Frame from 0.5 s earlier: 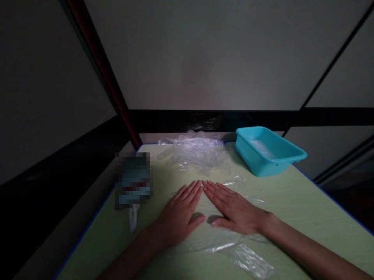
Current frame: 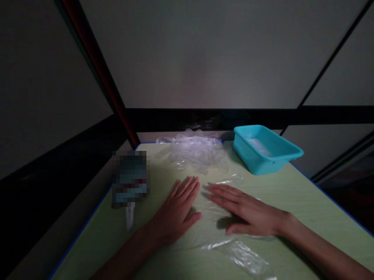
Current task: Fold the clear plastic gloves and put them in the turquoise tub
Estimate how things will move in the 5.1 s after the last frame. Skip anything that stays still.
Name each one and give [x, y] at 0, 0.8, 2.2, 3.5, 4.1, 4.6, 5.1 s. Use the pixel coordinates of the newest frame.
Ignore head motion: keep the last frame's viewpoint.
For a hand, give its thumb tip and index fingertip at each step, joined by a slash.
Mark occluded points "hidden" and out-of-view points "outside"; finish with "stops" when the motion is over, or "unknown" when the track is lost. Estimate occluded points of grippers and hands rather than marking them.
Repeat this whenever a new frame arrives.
clear plastic glove: [208, 219] [215, 218] [214, 218] [212, 210] [210, 208] [210, 207] [214, 209]
left hand: [199, 213]/[202, 185] [209, 228]/[221, 220] [225, 249]/[226, 253] outside/[240, 242] [225, 257]/[235, 241] [222, 255]/[233, 234] [216, 246]/[218, 222]
right hand: [227, 239]/[209, 201] [262, 262]/[260, 273] [235, 205]/[235, 210] [222, 207]/[213, 184] unknown

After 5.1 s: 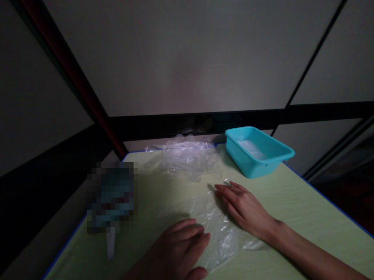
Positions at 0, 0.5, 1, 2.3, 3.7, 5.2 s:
clear plastic glove: [207, 224] [209, 231] [214, 233] [213, 235] [217, 238] [214, 232]
left hand: [210, 272]/[213, 239] [221, 271]/[227, 271] unknown
right hand: [225, 201]/[212, 190] [220, 210]/[205, 195] [219, 221]/[204, 210] [229, 191]/[222, 194] [232, 215]/[245, 243] outside

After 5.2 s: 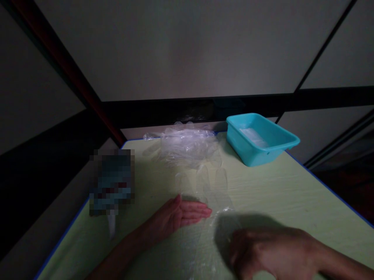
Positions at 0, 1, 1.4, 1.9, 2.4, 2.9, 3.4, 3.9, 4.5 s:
clear plastic glove: [210, 216] [212, 203] [210, 199] [208, 202] [207, 199] [206, 200] [206, 198] stops
left hand: [182, 194]/[207, 207] [194, 219]/[202, 188] [193, 204]/[198, 185] [191, 200]/[198, 185] [190, 199]/[194, 178] [193, 197]/[192, 178] [188, 200]/[191, 173] [204, 219]/[208, 190] unknown
right hand: outside [240, 195]/[238, 195] [246, 214]/[222, 203] [227, 200]/[216, 209] [228, 192]/[223, 168] [226, 193]/[216, 183] [227, 195]/[216, 183] [215, 225]/[208, 191] [215, 246]/[207, 198]

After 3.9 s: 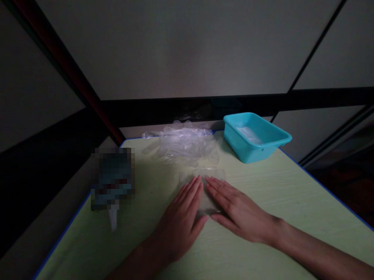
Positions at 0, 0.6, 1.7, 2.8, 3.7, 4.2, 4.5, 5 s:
clear plastic glove: [203, 191] [203, 192] [203, 191] [204, 188] [204, 213] [204, 209] [204, 194] [205, 198]
right hand: [212, 217]/[205, 187] [212, 237]/[205, 193] [231, 209]/[238, 214] [232, 193]/[233, 198] [227, 183]/[230, 187] [232, 192]/[232, 194] [236, 198]/[232, 199] [228, 195]/[223, 184]

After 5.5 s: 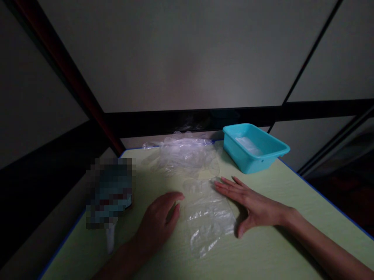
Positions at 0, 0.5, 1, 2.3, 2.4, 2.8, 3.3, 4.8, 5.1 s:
clear plastic glove: [207, 215] [208, 214] [208, 214] [200, 219] stops
left hand: [177, 205]/[183, 200] [182, 209]/[190, 199] [182, 209]/[189, 200] [174, 207]/[179, 208] [174, 207]/[179, 208] [200, 225]/[201, 191] [203, 231]/[197, 193] [168, 195]/[194, 202] [168, 193]/[194, 204]

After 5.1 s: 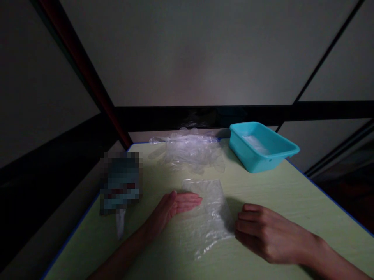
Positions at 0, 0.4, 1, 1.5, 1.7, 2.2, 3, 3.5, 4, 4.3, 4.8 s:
left hand: [175, 186]/[199, 198] [178, 188]/[198, 198] [179, 188]/[198, 199] [179, 188]/[198, 199] [187, 194]/[199, 198] [211, 224]/[210, 191] [196, 221]/[196, 190] [190, 208]/[202, 201] [188, 197]/[200, 208] stops
right hand: [237, 237]/[249, 246] [238, 237]/[249, 245] [238, 238]/[248, 244] [239, 241]/[245, 246] [230, 229]/[224, 222] [214, 224]/[211, 186] [215, 223]/[210, 186] [233, 243]/[233, 230] [241, 238]/[242, 241] [238, 233]/[242, 240] [238, 235]/[246, 242]

